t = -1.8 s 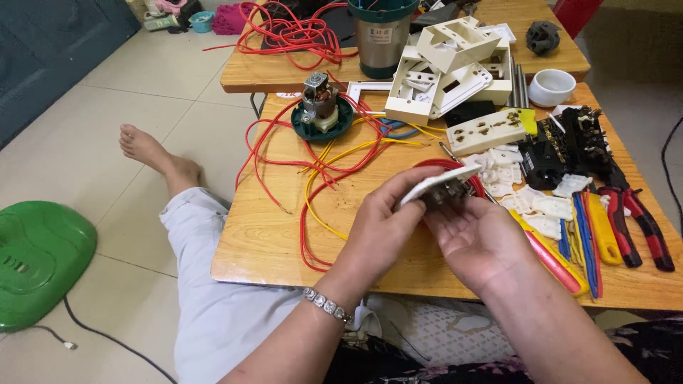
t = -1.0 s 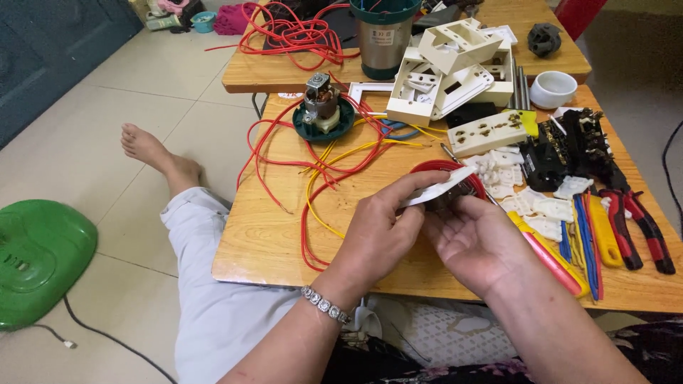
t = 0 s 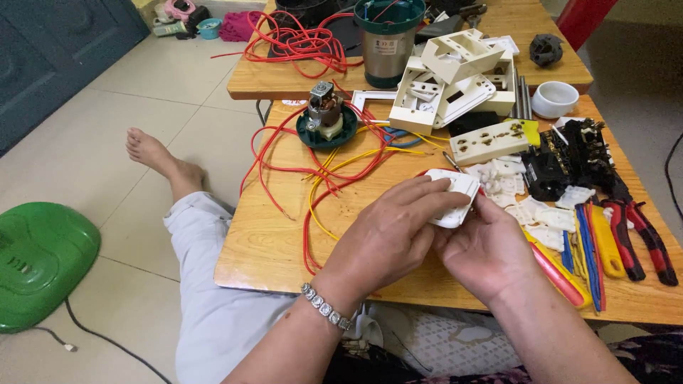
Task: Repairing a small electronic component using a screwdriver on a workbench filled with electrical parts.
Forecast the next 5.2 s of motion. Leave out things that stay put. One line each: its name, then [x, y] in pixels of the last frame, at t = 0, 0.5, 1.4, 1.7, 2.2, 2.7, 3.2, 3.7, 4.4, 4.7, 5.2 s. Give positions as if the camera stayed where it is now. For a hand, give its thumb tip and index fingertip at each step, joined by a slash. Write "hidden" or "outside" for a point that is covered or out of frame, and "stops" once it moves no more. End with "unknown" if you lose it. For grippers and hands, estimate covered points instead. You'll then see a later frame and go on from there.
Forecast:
white wall socket plate with dark modules: [451, 196] [443, 186] [411, 193] [411, 194] [418, 198] [425, 193] stops
left hand: [416, 223]/[463, 199] [410, 219]/[444, 176] [379, 196]/[394, 191] [391, 199]/[394, 192] [412, 212]/[412, 192] [433, 218]/[411, 178] [436, 224]/[418, 175] [432, 220]/[414, 171] stops
right hand: [477, 187]/[453, 186] [475, 190]/[453, 184] [468, 205]/[460, 187] [477, 195]/[471, 175] [459, 192]/[461, 171] [442, 199]/[447, 157] [444, 200]/[449, 142] [451, 196]/[454, 163] [438, 205]/[431, 191] stops

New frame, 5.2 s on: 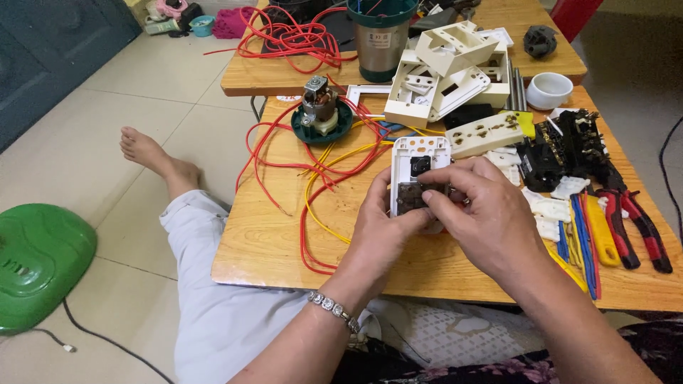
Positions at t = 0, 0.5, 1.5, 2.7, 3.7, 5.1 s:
right hand: [434, 200]/[426, 185] [432, 205]/[432, 192] [420, 209]/[425, 196] [430, 201]/[438, 184] stops

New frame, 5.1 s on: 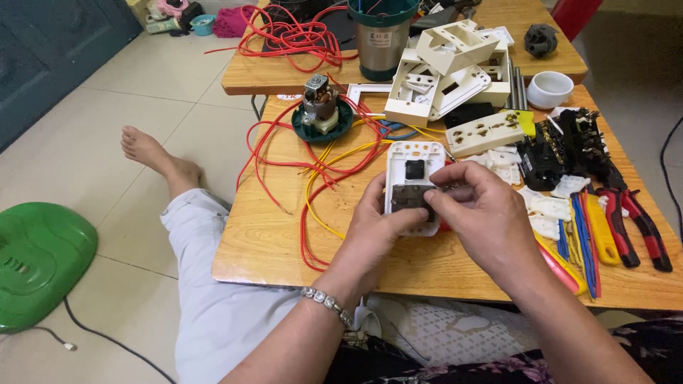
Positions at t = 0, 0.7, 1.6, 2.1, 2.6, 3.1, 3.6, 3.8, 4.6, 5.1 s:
white wall socket plate with dark modules: [414, 187] [378, 177] [369, 168] [376, 170] [381, 171] [385, 173] [388, 175] stops
small orange screwdriver: hidden [497, 230] [510, 229] [428, 211] stops
left hand: [425, 217]/[404, 170] [390, 202]/[379, 170] [384, 190]/[367, 162] [387, 194]/[382, 169] [392, 197]/[386, 171] [394, 200]/[386, 168] [404, 203]/[391, 168] [404, 201]/[391, 168] [398, 206]/[390, 170] [395, 205]/[387, 168]
right hand: [429, 199]/[435, 182] [512, 214]/[508, 220] [512, 251]/[514, 229] [460, 218]/[438, 216] [442, 227]/[441, 221] [439, 226]/[441, 226] [435, 240]/[444, 216] [442, 230]/[443, 219] [441, 224]/[443, 216] [444, 223]/[432, 238]

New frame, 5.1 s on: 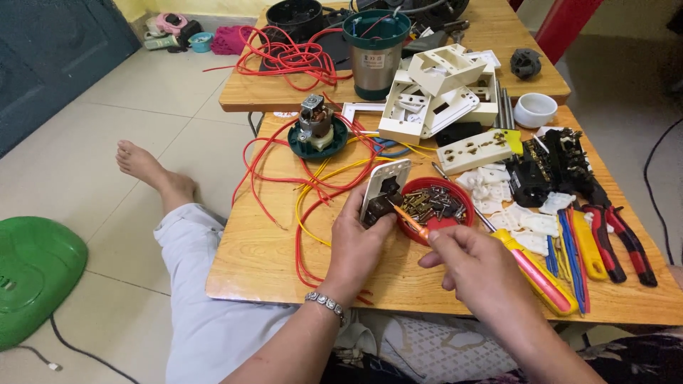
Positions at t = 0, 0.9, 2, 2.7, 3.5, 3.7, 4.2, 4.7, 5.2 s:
white wall socket plate with dark modules: [384, 192] [385, 193] [387, 194] [372, 192] [411, 220] [395, 202] [392, 195] [396, 196] [398, 196]
small orange screwdriver: [423, 230] [424, 232] [416, 229] [437, 256] [463, 213] [453, 212] [421, 226] stops
left hand: [390, 220]/[381, 184] [391, 221]/[383, 185] [392, 220]/[383, 192] [391, 186]/[357, 178] [418, 229]/[399, 209] [405, 225]/[388, 198] [395, 218]/[389, 185] [391, 219]/[391, 195] [393, 218]/[392, 196]
right hand: [437, 238]/[426, 252] [423, 248]/[430, 229] [420, 228]/[411, 223] [414, 206]/[418, 221] [433, 215]/[445, 207] [435, 220]/[442, 207] [424, 242]/[421, 217] [436, 229]/[419, 226] [437, 226]/[421, 247]

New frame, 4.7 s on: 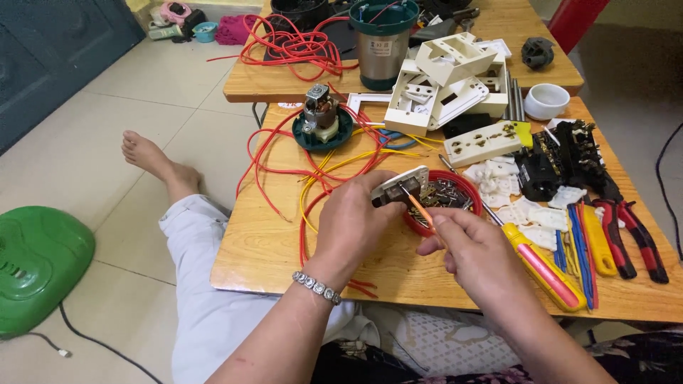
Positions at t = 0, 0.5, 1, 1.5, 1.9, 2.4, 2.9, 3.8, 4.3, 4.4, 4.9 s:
white wall socket plate with dark modules: [400, 187] [402, 187] [402, 186] [402, 187] [403, 187] [384, 180] [374, 175] [381, 176] [381, 181] stops
small orange screwdriver: [428, 219] [430, 217] [431, 217] [430, 220] [431, 220] [433, 228] [430, 220] [415, 214] [414, 217] [413, 219] [419, 224]
left hand: [396, 210]/[396, 186] [397, 209]/[396, 187] [398, 209]/[397, 186] [397, 209]/[397, 188] [398, 210]/[396, 189] [390, 203]/[377, 180] [383, 187]/[376, 166] [388, 200]/[381, 166] [387, 204]/[382, 174] stops
right hand: [441, 221]/[423, 218] [442, 218]/[426, 239] [444, 218]/[425, 236] [437, 222]/[425, 217] [436, 223]/[424, 219] [431, 207]/[408, 212] [432, 227]/[418, 211] [422, 223]/[413, 212] [417, 232]/[416, 231] [419, 230]/[412, 234] [425, 225]/[418, 235]

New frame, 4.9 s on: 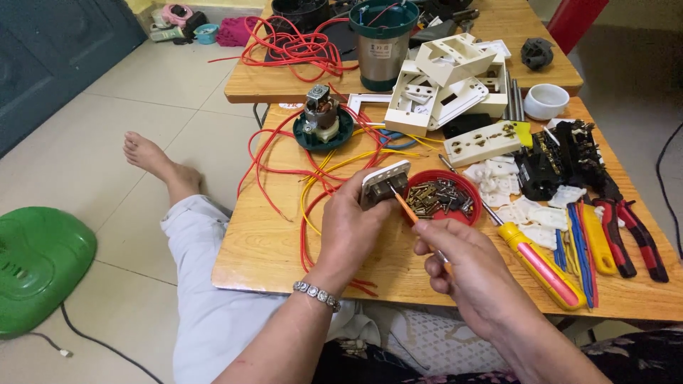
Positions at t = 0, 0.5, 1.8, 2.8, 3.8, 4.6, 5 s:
small orange screwdriver: [419, 226] [422, 228] [424, 233] [416, 223] [411, 229] [416, 241] [413, 226]
left hand: [391, 208]/[386, 176] [391, 210]/[385, 176] [392, 208]/[390, 181] [385, 210]/[365, 182] [386, 212]/[382, 183] stops
right hand: [425, 227]/[419, 237] [429, 223]/[417, 231] [430, 225]/[405, 215] [416, 239]/[411, 219] [419, 235]/[407, 224] [424, 232]/[411, 232] [421, 235]/[416, 239]

